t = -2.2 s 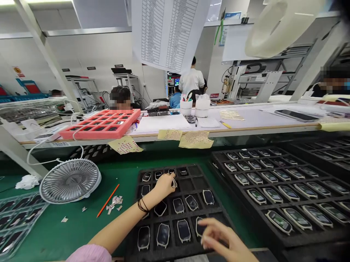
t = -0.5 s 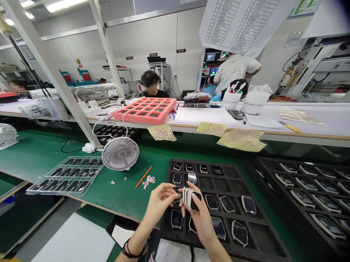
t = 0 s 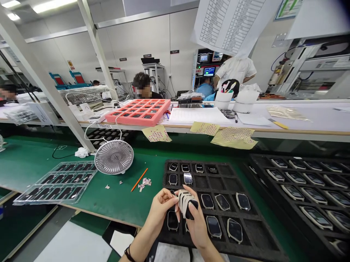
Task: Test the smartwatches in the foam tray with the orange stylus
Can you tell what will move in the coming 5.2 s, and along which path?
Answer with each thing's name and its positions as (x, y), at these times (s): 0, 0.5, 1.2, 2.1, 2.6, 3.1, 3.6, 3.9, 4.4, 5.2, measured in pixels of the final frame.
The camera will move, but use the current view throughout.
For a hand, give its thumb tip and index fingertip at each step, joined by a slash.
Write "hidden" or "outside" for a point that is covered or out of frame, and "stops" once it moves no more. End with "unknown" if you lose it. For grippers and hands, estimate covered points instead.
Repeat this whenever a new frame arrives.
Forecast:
stack of silver smartwatches: (188, 205) (182, 204) (184, 203) (184, 210) (179, 224) (171, 225) (178, 212) (180, 204) (183, 204) (187, 201)
left hand: (178, 198)/(171, 198) (165, 192)/(166, 189) (167, 199)/(172, 199) (173, 218)/(171, 220) (173, 235)/(170, 218) (160, 208)/(157, 202) (141, 192)/(144, 190) (164, 195)/(167, 190) (176, 201)/(179, 196) (144, 185)/(145, 185)
right hand: (188, 201)/(184, 187) (185, 199)/(182, 184) (185, 191)/(174, 187) (183, 198)/(172, 196) (175, 215)/(168, 217) (170, 212)/(163, 204) (177, 202)/(173, 190) (182, 198)/(182, 183) (183, 203)/(188, 185) (188, 195)/(191, 180)

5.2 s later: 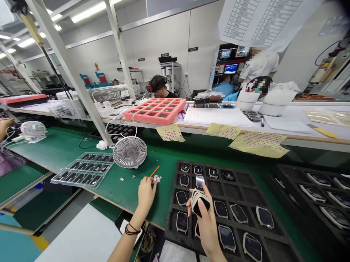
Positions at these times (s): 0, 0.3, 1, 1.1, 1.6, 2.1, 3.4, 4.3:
stack of silver smartwatches: (199, 203) (198, 202) (198, 202) (197, 202) (203, 205) (209, 201) (215, 185) (229, 176)
left hand: (155, 181)/(156, 181) (153, 183)/(154, 184) (158, 183)/(159, 185) (167, 186)/(169, 188) (196, 199)/(199, 199) (201, 204)/(206, 195) (221, 193)/(220, 177) (182, 162)/(188, 157)
right hand: (200, 197)/(204, 182) (200, 196)/(202, 182) (200, 196)/(200, 182) (201, 197)/(201, 182) (203, 203)/(205, 186) (210, 201)/(215, 186) (218, 182)/(211, 178) (226, 172)/(222, 168)

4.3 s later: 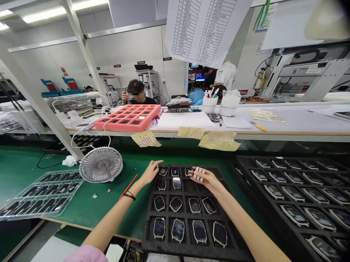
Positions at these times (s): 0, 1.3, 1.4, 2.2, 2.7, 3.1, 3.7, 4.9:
stack of silver smartwatches: (199, 175) (203, 173) (204, 174) (211, 169) (213, 169) (214, 168) (213, 168) (211, 169)
left hand: (159, 168)/(164, 162) (154, 173)/(164, 170) (157, 175)/(167, 172) (170, 168)/(179, 167) (181, 171)/(191, 171) (190, 168)/(199, 167) (183, 167)/(192, 166) (151, 170)/(162, 166)
right hand: (195, 172)/(193, 168) (200, 170)/(198, 165) (200, 170)/(198, 166) (209, 166)/(206, 161) (211, 164)/(209, 161) (212, 164)/(209, 160) (211, 164)/(209, 160) (208, 166)/(208, 162)

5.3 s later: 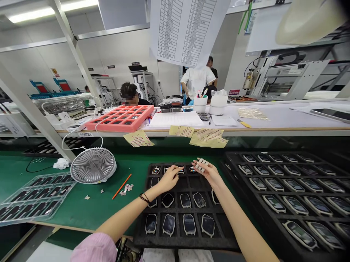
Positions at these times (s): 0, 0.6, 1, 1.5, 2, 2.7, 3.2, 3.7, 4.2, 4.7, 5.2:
orange stylus: (122, 186) (122, 186) (122, 186) (122, 186) (122, 186) (122, 186) (125, 182) (129, 177) (156, 190) stops
stack of silver smartwatches: (201, 166) (196, 171) (197, 174) hidden hidden hidden hidden hidden hidden hidden hidden
silver smartwatch: (156, 170) (156, 170) (156, 170) (156, 170) (157, 170) (164, 176) (167, 178) (166, 182) (166, 185) stops
left hand: (176, 175)/(185, 168) (196, 181)/(196, 162) (198, 185)/(200, 172) (216, 188)/(214, 178) (158, 172)/(155, 169) (163, 178)/(164, 178) (122, 184)/(123, 184) (130, 177)/(132, 179) (155, 192)/(159, 203) (154, 192)/(158, 204) (157, 193)/(161, 206)
right hand: (198, 163)/(198, 159) (194, 169)/(192, 167) (204, 158)/(201, 159) (203, 166)/(199, 164) (189, 165)/(185, 162) (164, 176)/(162, 174) (166, 173)/(162, 169) (165, 175)/(162, 172) (165, 174)/(162, 176) (164, 173)/(160, 178) (163, 176)/(159, 181)

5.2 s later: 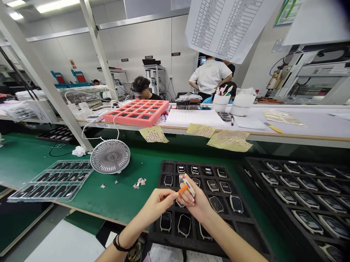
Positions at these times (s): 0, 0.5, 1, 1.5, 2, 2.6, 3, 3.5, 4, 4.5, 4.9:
orange stylus: (179, 191) (177, 190) (96, 193) (122, 183) (161, 180) (161, 181) (131, 183) (118, 185) (132, 196) (153, 196) (156, 196)
silver smartwatch: (189, 188) (186, 192) (196, 195) (177, 204) (172, 216) (169, 218) (172, 220) (174, 213) (175, 206) (176, 200) (176, 200)
small white scrap: (116, 182) (116, 182) (116, 182) (116, 182) (116, 182) (116, 182) (116, 182) (127, 186) (141, 191) (165, 199) (166, 200)
left hand: (180, 193)/(182, 206) (183, 189)/(180, 199) (103, 187)/(103, 196) (121, 176)/(127, 181) (161, 176)/(169, 185) (162, 183)/(169, 191) (132, 181)/(133, 188) (116, 187)/(119, 187) (136, 192)/(141, 197) (164, 195)/(167, 203) (166, 195)/(167, 203)
right hand: (186, 175)/(180, 180) (181, 183)/(181, 185) (190, 183)/(191, 188) (170, 207)/(168, 201) (165, 217)/(164, 221) (161, 219)/(156, 222) (162, 220)/(161, 224) unknown

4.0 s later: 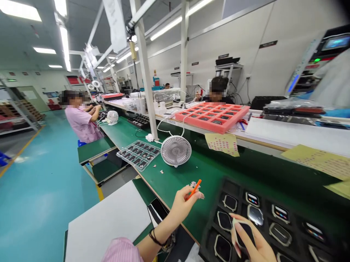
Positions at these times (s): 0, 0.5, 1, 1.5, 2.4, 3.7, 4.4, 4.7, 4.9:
orange stylus: (192, 191) (222, 207) (222, 207) (230, 224) (252, 244) (281, 239) outside outside outside
silver smartwatch: (243, 234) (250, 229) (250, 229) (251, 234) (253, 243) outside outside outside outside
small white scrap: (205, 192) (244, 219) (241, 221) hidden hidden hidden hidden hidden hidden
left hand: (197, 190)/(200, 197) (240, 214)/(239, 225) (238, 215)/(235, 224) (243, 222)/(236, 227) (247, 255)/(261, 241) (274, 234)/(280, 235) outside outside outside
right hand: (235, 218)/(230, 214) (249, 215)/(241, 210) (245, 219)/(241, 211) unknown

